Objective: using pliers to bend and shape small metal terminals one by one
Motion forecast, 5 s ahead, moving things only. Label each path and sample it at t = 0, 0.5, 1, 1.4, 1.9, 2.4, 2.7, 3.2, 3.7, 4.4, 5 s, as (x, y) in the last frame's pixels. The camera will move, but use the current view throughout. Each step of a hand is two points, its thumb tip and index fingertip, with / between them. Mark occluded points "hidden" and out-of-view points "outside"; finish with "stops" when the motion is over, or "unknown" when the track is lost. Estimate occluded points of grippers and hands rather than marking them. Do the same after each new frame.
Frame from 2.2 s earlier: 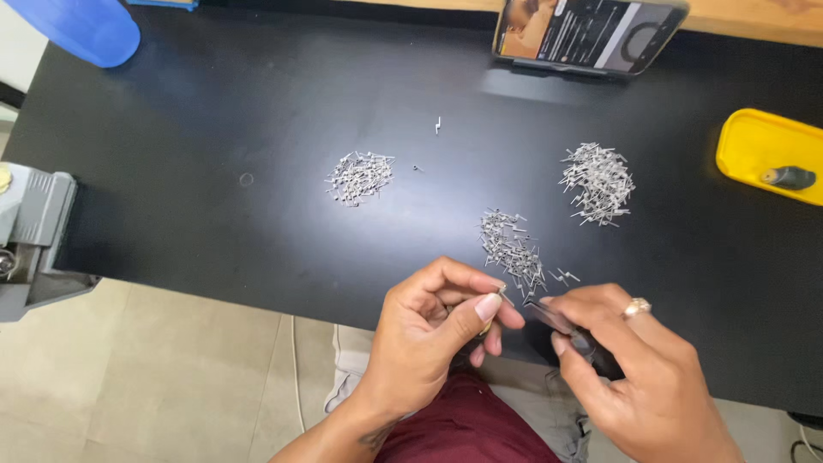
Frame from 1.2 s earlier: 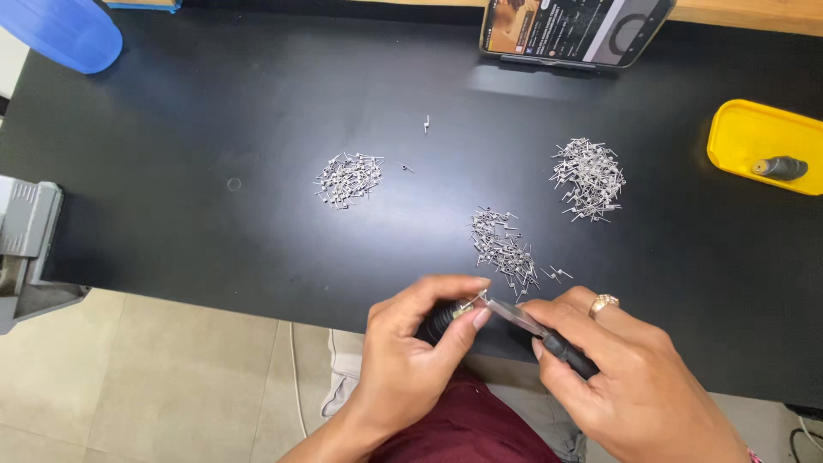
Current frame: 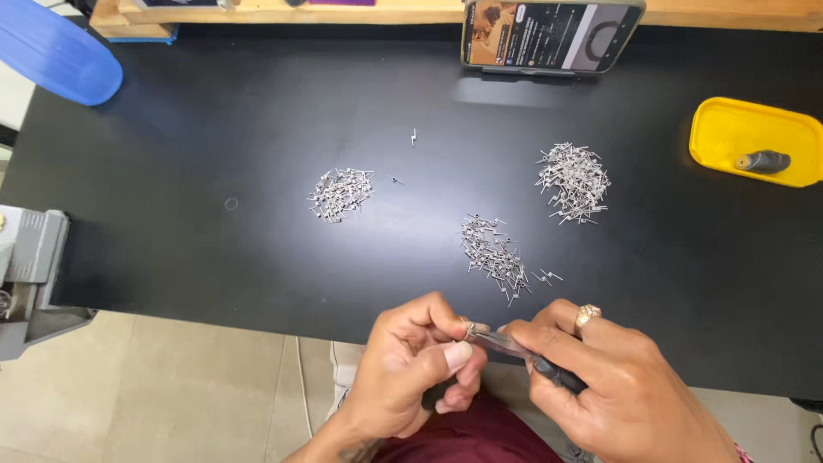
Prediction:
black-handled pliers: (534, 361) (539, 351) (528, 347) (523, 378) (510, 408) (590, 297) (560, 282) (580, 323) (577, 320) (532, 321) (533, 341)
black-handled pin tool: (444, 376) (450, 358) (429, 351) (415, 371) (384, 408) (303, 270) (396, 296) (465, 338) (465, 339) (444, 340) (433, 329)
small metal terminal: (469, 328) (471, 320) (468, 326) (464, 373) (424, 424) (374, 217) (358, 153) stops
small metal terminal: (552, 275) (552, 275) (552, 275) (552, 275) (552, 275) (552, 275) (541, 291) (521, 321) (518, 321) (480, 293) (473, 305)
left hand: (469, 347)/(450, 343) (461, 326)/(465, 326) (460, 338)/(452, 332) (454, 372)/(445, 371) (418, 419)/(407, 394) (323, 234)/(318, 240) (413, 294)/(417, 271) (508, 330)/(509, 330) (503, 328)/(503, 314) (461, 302)/(466, 298) (474, 329)/(462, 303)
right hand: (541, 359)/(506, 337) (548, 354)/(512, 328) (536, 345)/(506, 315) (530, 371)/(497, 352) (512, 395)/(482, 364) (588, 291)/(577, 288) (580, 285)/(550, 273) (532, 323)/(553, 325) (532, 327)/(542, 311) (531, 321)/(509, 299) (530, 341)/(508, 321)

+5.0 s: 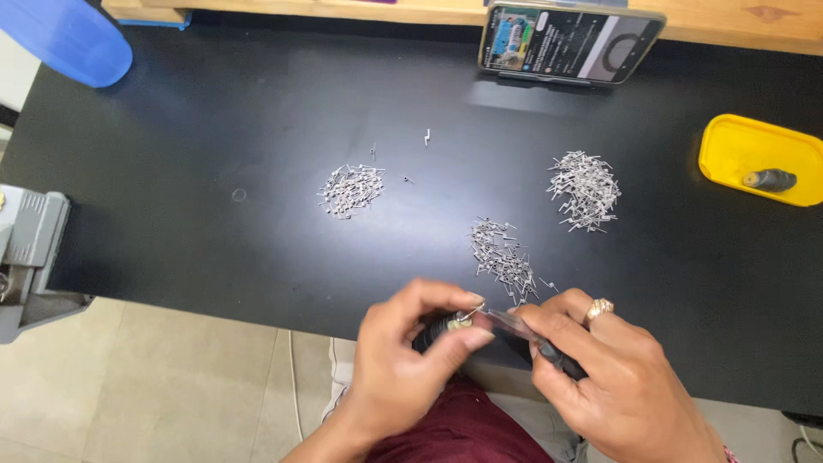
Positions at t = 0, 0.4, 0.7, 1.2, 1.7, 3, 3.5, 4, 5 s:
black-handled pliers: (541, 345) (546, 350) (548, 345) (536, 344) (541, 385) (538, 357) (544, 349) (537, 351) (562, 345)
black-handled pin tool: (444, 329) (454, 354) (452, 351) (437, 346) (423, 392) (413, 336) (451, 358) (446, 356) (426, 349)
small metal terminal: (480, 307) (483, 316) (478, 317) (480, 326) (467, 388) (444, 331) (478, 318) (476, 329) (445, 314)
left hand: (484, 331)/(473, 305) (477, 335)/(466, 331) (474, 322)/(476, 302) (470, 330)/(472, 327) (454, 385)/(454, 384) (430, 325)/(415, 299) (466, 325)/(473, 323) (475, 338)/(472, 327) (434, 320)/(440, 318)
right hand: (538, 345)/(518, 324) (548, 356)/(514, 329) (553, 346)/(521, 320) (538, 345)/(512, 315) (549, 367)/(514, 350) (539, 351)/(515, 324) (550, 347)/(523, 319) (542, 352)/(513, 323) (561, 348)/(535, 317)

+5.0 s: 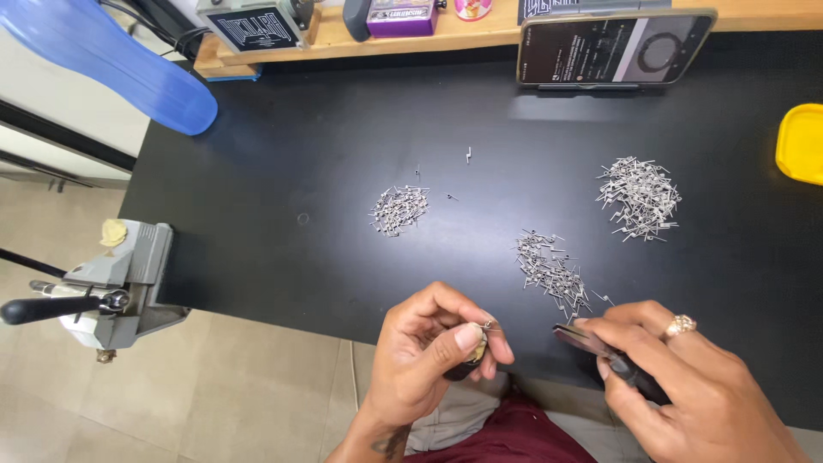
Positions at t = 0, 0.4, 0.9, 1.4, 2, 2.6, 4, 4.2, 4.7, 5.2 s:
black-handled pliers: (613, 360) (641, 353) (670, 330) (647, 320) (655, 334) (595, 352) (597, 356) (598, 355) (595, 366) (593, 368)
black-handled pin tool: (468, 359) (435, 362) (359, 287) (499, 340) (523, 349) (501, 357) (488, 341) (486, 342) (492, 368) (498, 363)
small metal terminal: (487, 325) (464, 371) hidden hidden hidden hidden hidden hidden hidden hidden
small metal terminal: (603, 297) (603, 297) (603, 297) (601, 305) (572, 334) (533, 316) (528, 315) (528, 317) (527, 335) (526, 336)
left hand: (475, 331)/(481, 329) (465, 367)/(444, 339) (356, 259)/(368, 253) (532, 337)/(544, 319) (558, 342)/(558, 325) (519, 318)/(524, 316) (528, 337)/(533, 312) (529, 335)/(528, 314) (518, 350)/(511, 345) (519, 326)/(515, 342)
right hand: (613, 363)/(582, 330) (631, 345)/(611, 323) (653, 335)/(646, 315) (608, 314)/(615, 298) (603, 342)/(613, 326) (576, 364)/(553, 334) (591, 364)/(565, 332) (589, 361)/(568, 332) (591, 372)/(562, 346) (592, 375)/(557, 345)

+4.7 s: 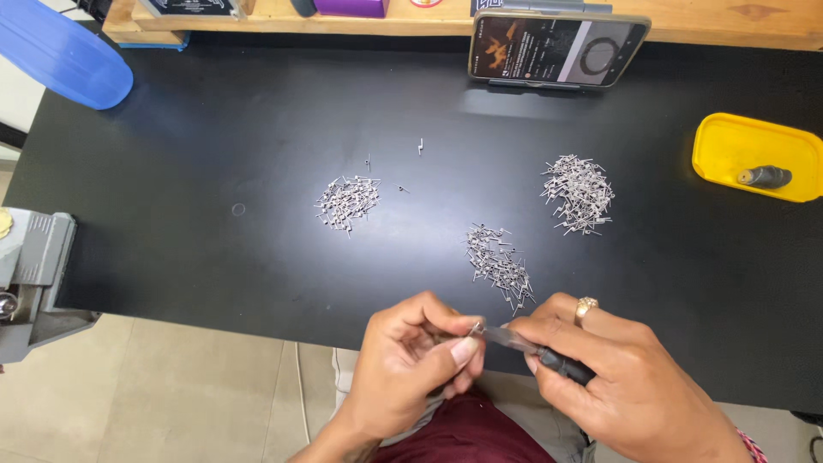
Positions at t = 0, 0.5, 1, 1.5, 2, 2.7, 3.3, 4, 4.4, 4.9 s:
black-handled pliers: (541, 354) (540, 356) (547, 360) (551, 357) (536, 371) (532, 408) (621, 321) (578, 326) (592, 326) (588, 329)
black-handled pin tool: (445, 361) (451, 357) (458, 381) (439, 355) (427, 366) (415, 404) (317, 279) (434, 313) (474, 358) (452, 349)
small metal terminal: (478, 327) (478, 328) (483, 332) (474, 329) (476, 362) (456, 419) hidden hidden hidden hidden
small metal terminal: hidden hidden hidden hidden hidden hidden hidden (525, 303) (524, 336) (499, 328)
left hand: (471, 343)/(464, 338) (472, 318)/(467, 334) (482, 352)/(461, 345) (474, 338)/(465, 300) (470, 360)/(467, 362) (453, 410)/(456, 402) (349, 261)/(338, 240) (447, 314)/(452, 290) (507, 347)/(510, 345) (483, 333)/(491, 322)
right hand: (538, 360)/(512, 336) (539, 363)/(507, 336) (542, 362)/(515, 335) (547, 362)/(521, 326) (539, 358)/(510, 344) (535, 369)/(497, 363) (594, 319)/(594, 303) (568, 315)/(561, 310) (541, 339)/(560, 326) (549, 338)/(554, 317)

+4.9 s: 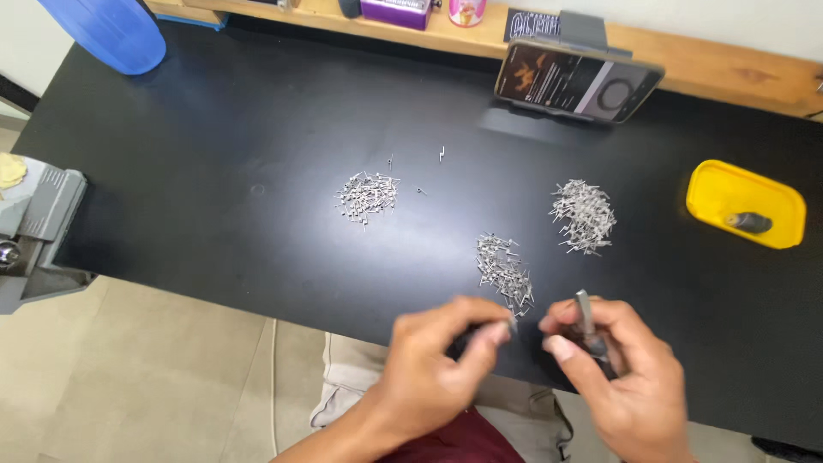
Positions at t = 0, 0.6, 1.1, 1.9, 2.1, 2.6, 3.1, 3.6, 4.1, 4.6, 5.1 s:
black-handled pliers: (592, 337) (538, 335) (537, 340) (542, 349) (538, 354) (542, 366) (540, 358) (530, 360) (585, 301) (549, 313) (613, 349)
black-handled pin tool: (468, 341) (461, 346) (450, 324) (450, 339) (441, 338) (459, 364) (441, 353) (435, 343) (346, 259) (383, 281) (455, 331)
small metal terminal: (513, 327) (488, 303) (485, 299) (486, 316) (486, 322) (481, 340) (475, 334) (478, 343) hidden hidden hidden
pile of metal terminals: (504, 271) (504, 271) (504, 271) (504, 271) (504, 271) (504, 271) (504, 271) (504, 271) (504, 271) (506, 276) (513, 291)
left hand: (499, 329)/(508, 319) (482, 307)/(484, 307) (484, 320)/(493, 294) (494, 334)/(479, 312) (480, 318)/(474, 327) (470, 337)/(478, 337) (471, 341)/(465, 333) (472, 342)/(467, 343) (390, 245)/(378, 242) (395, 251)/(401, 254) (474, 324)/(493, 299)
right hand: (554, 342)/(561, 323) (533, 339)/(513, 311) (532, 351)/(518, 319) (539, 354)/(514, 330) (537, 357)/(510, 332) (539, 363)/(518, 342) (545, 356)/(522, 328) (533, 361)/(514, 328) (583, 313)/(571, 287) (558, 325)/(539, 311) (603, 336)/(592, 336)

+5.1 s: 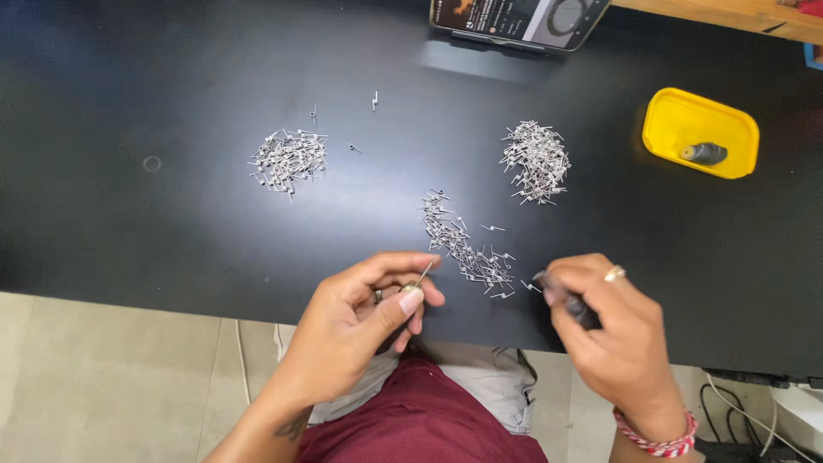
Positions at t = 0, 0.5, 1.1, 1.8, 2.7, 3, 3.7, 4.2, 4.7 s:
black-handled pliers: (570, 302) (560, 314) (531, 388) (494, 419) (490, 426) (500, 431) (513, 442) (485, 419) (482, 405)
black-handled pin tool: (397, 306) (408, 326) (408, 396) outside (355, 419) (366, 433) (381, 455) (360, 434) (334, 442)
small metal terminal: (529, 286) (506, 304) (465, 378) (426, 388) (419, 384) (424, 389) (419, 401) (420, 407) (384, 453)
left hand: (417, 296)/(439, 265) (450, 316)/(454, 313) (459, 389)/(451, 372) (402, 425)/(414, 412) (406, 394)/(404, 404) (423, 428)/(409, 403) (416, 421)/(421, 367) (412, 421)/(407, 411) (378, 456)/(378, 433)
right hand: (559, 289)/(548, 291) (517, 307)/(526, 304) (477, 386)/(497, 391) (492, 424)/(467, 393) (485, 428)/(461, 398) (500, 428)/(470, 404) (510, 437)/(480, 407) (483, 413)/(460, 380) (494, 388)/(461, 368)

